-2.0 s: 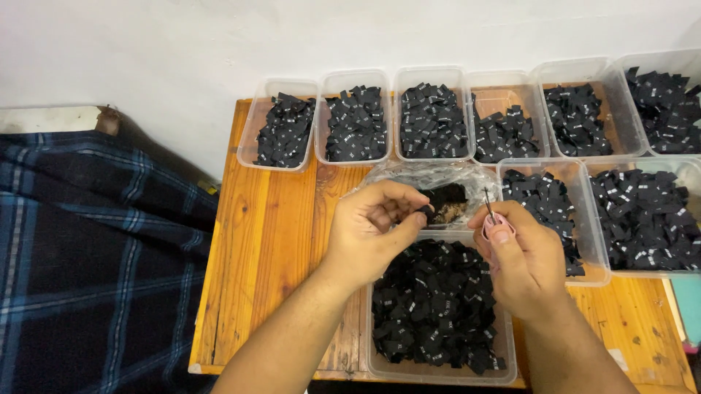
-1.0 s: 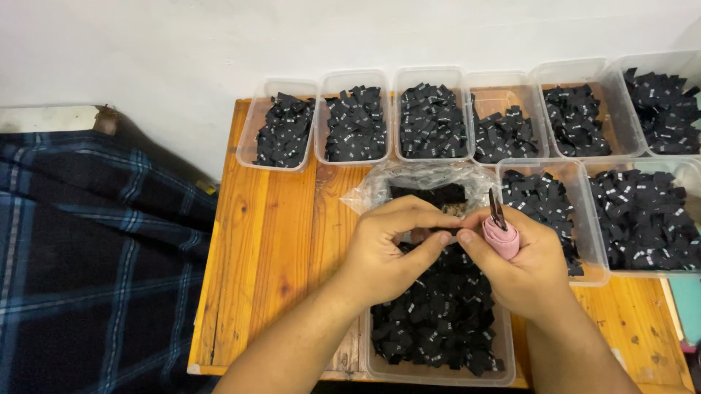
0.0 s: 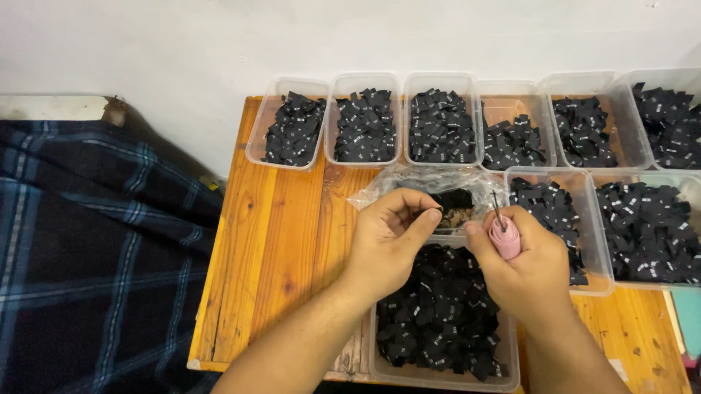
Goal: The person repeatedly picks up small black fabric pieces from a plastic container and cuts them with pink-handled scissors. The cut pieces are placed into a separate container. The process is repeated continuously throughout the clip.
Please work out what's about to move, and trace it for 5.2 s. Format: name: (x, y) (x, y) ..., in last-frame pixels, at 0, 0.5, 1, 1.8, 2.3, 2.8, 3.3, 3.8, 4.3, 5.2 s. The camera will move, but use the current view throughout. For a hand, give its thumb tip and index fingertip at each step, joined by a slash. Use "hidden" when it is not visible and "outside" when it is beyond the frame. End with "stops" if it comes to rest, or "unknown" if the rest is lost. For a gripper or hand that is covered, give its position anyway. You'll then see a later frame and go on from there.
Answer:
pink-handled thread snips: (503, 229) (484, 235) (466, 235) (467, 236) (465, 234) (465, 234) (464, 234) (466, 233) (503, 226) (497, 228)
left hand: (437, 209)/(438, 204) (438, 207)/(438, 202) (439, 219)/(441, 216) (443, 221)/(444, 220) (442, 220)/(443, 221) (442, 222)/(444, 222) (443, 221)/(444, 222) (443, 218)/(447, 218) (425, 215)/(447, 203) (438, 218)/(436, 210)
right hand: (473, 225)/(483, 232) (462, 238)/(467, 221) (465, 245)/(456, 230) (464, 243)/(457, 237) (465, 242)/(458, 243) (463, 243)/(464, 251) (462, 242)/(465, 254) (466, 236)/(468, 252) (510, 223)/(489, 248) (503, 230)/(478, 240)

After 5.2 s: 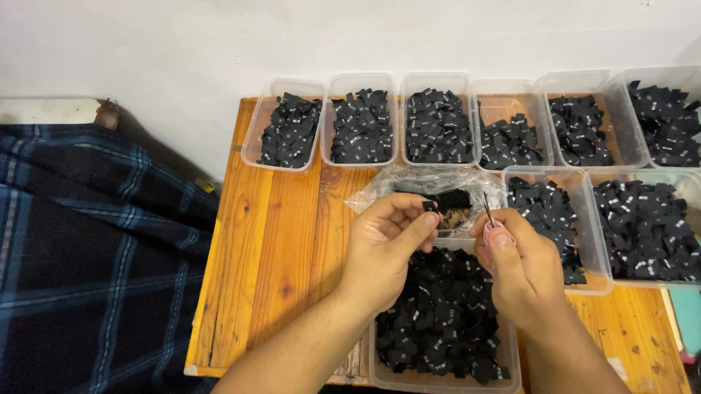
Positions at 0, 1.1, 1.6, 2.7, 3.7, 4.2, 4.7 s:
pink-handled thread snips: (493, 227) (492, 239) (507, 240) (538, 217) (562, 205) (529, 223) (507, 234)
small black fabric label: (430, 207) (452, 227) (462, 239) (486, 221) hidden hidden hidden
left hand: (434, 218)/(431, 210) (449, 234)/(439, 216) (455, 236)/(454, 218) (435, 222)/(441, 204) (436, 257)/(441, 258) (431, 284)/(441, 276) (454, 273)/(440, 264)
right hand: (499, 229)/(474, 239) (471, 246)/(468, 238) (474, 242)/(477, 251) (503, 222)/(507, 234) (543, 212)/(550, 230) (507, 226)/(502, 213) (484, 233)/(482, 216)

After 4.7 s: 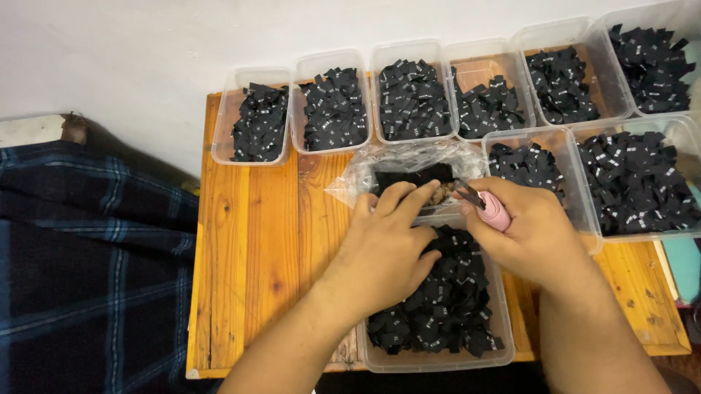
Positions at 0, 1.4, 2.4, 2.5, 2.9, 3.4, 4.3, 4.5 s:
pink-handled thread snips: (487, 207) (493, 222) (495, 212) (495, 211) (494, 209) (487, 213) (446, 219) (446, 220)
small black fabric label: hidden (446, 233) (446, 226) (444, 224) (441, 221) (434, 216) (413, 207) (413, 207)
left hand: (436, 254)/(422, 245) (448, 243)/(438, 186) (447, 240)/(446, 215) (444, 233)/(443, 217) (439, 228)/(440, 220) (429, 220)/(427, 227) (412, 209)/(415, 213) (411, 211)/(415, 214)
right hand: (464, 208)/(461, 191) (453, 237)/(454, 236) (453, 226)/(453, 223) (454, 225)/(454, 219) (453, 222)/(453, 220) (450, 221)/(449, 220) (444, 223)/(440, 227) (443, 222)/(438, 228)

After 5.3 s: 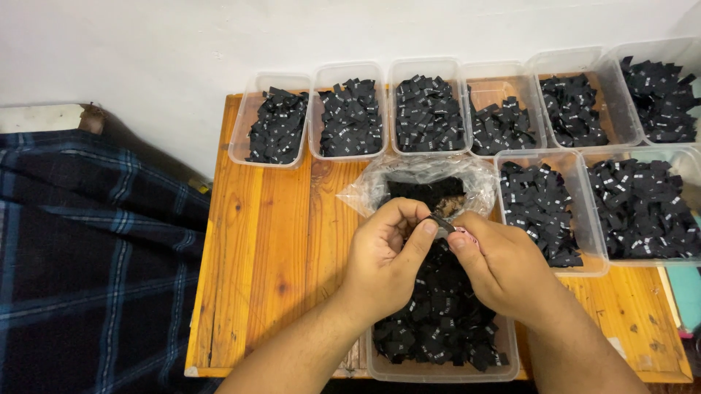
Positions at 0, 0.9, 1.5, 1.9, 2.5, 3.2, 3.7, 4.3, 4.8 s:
pink-handled thread snips: (459, 232) (485, 216) (487, 221) (500, 233) (560, 184) (525, 217) (502, 238) (519, 226) (576, 213)
small black fabric label: (433, 218) (434, 220) (439, 223) (455, 235) hidden hidden hidden hidden hidden
left hand: (431, 218)/(432, 221) (436, 228)/(428, 210) (439, 228)/(428, 223) (450, 238)/(443, 223) (414, 254)/(423, 255) (440, 259)/(440, 257) (450, 258)/(449, 242) (449, 254)/(451, 242) (467, 273)/(471, 260)
right hand: (462, 235)/(452, 241) (493, 214)/(466, 229) (487, 224)/(461, 226) (463, 236)/(464, 232) (545, 182)/(549, 203) (486, 218)/(485, 197) (461, 248)/(459, 239) (477, 233)/(476, 230) (538, 203)/(541, 204)

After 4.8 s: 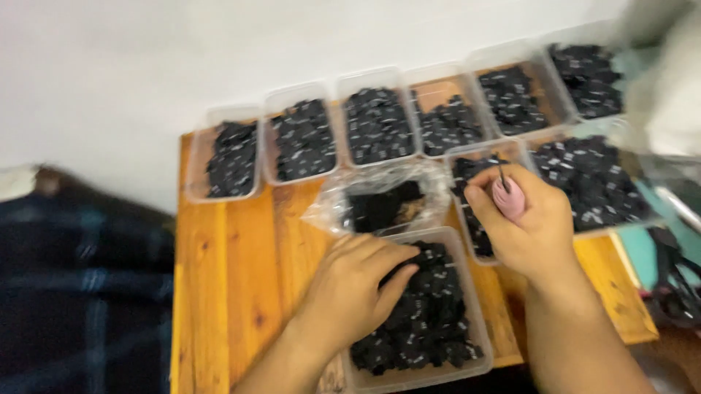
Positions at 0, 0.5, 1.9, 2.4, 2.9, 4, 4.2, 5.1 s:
pink-handled thread snips: (507, 193) (587, 157) (496, 203) (471, 236) (457, 241) (466, 235) (467, 223) (475, 210)
small black fabric label: hidden hidden hidden hidden (416, 237) (417, 243) (417, 238) (373, 164)
left hand: (414, 267)/(417, 254) (394, 273)/(412, 264) (398, 260)/(412, 249) (404, 230)/(402, 214) (380, 225)/(399, 225) (412, 255)/(406, 231) (408, 253)/(407, 230) (364, 176)/(362, 161)
right hand: (473, 189)/(476, 190) (581, 165)/(586, 190) (469, 202)/(466, 188) (436, 242)/(431, 225) (419, 239)/(422, 231) (427, 245)/(427, 244) (431, 235)/(430, 235) (441, 213)/(438, 197)

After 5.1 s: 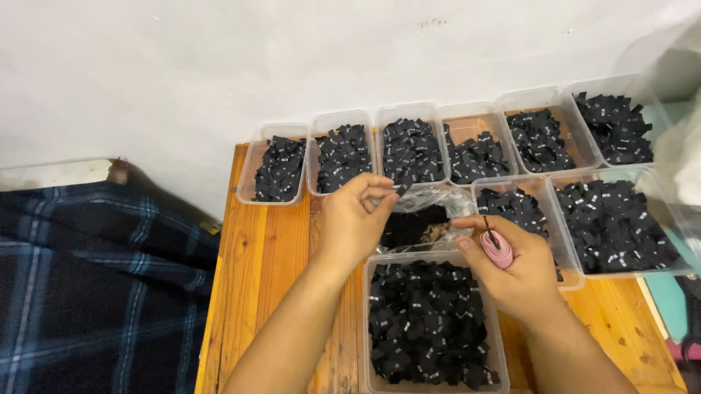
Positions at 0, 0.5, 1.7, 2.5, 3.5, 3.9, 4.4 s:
pink-handled thread snips: (494, 244) (493, 246) (488, 249) (469, 260) (485, 250) stops
small black fabric label: hidden hidden hidden (434, 262) (377, 181) hidden hidden
left hand: (391, 201)/(391, 187) (342, 176)/(343, 171) (378, 275)/(386, 276) (419, 259)/(415, 274) (372, 187)/(375, 182) (380, 177)/(386, 178) (392, 221)/(400, 217)
right hand: (461, 243)/(460, 228) (463, 242)/(458, 229) (457, 244)/(454, 232) (433, 270)/(433, 255) (451, 251)/(448, 234) stops

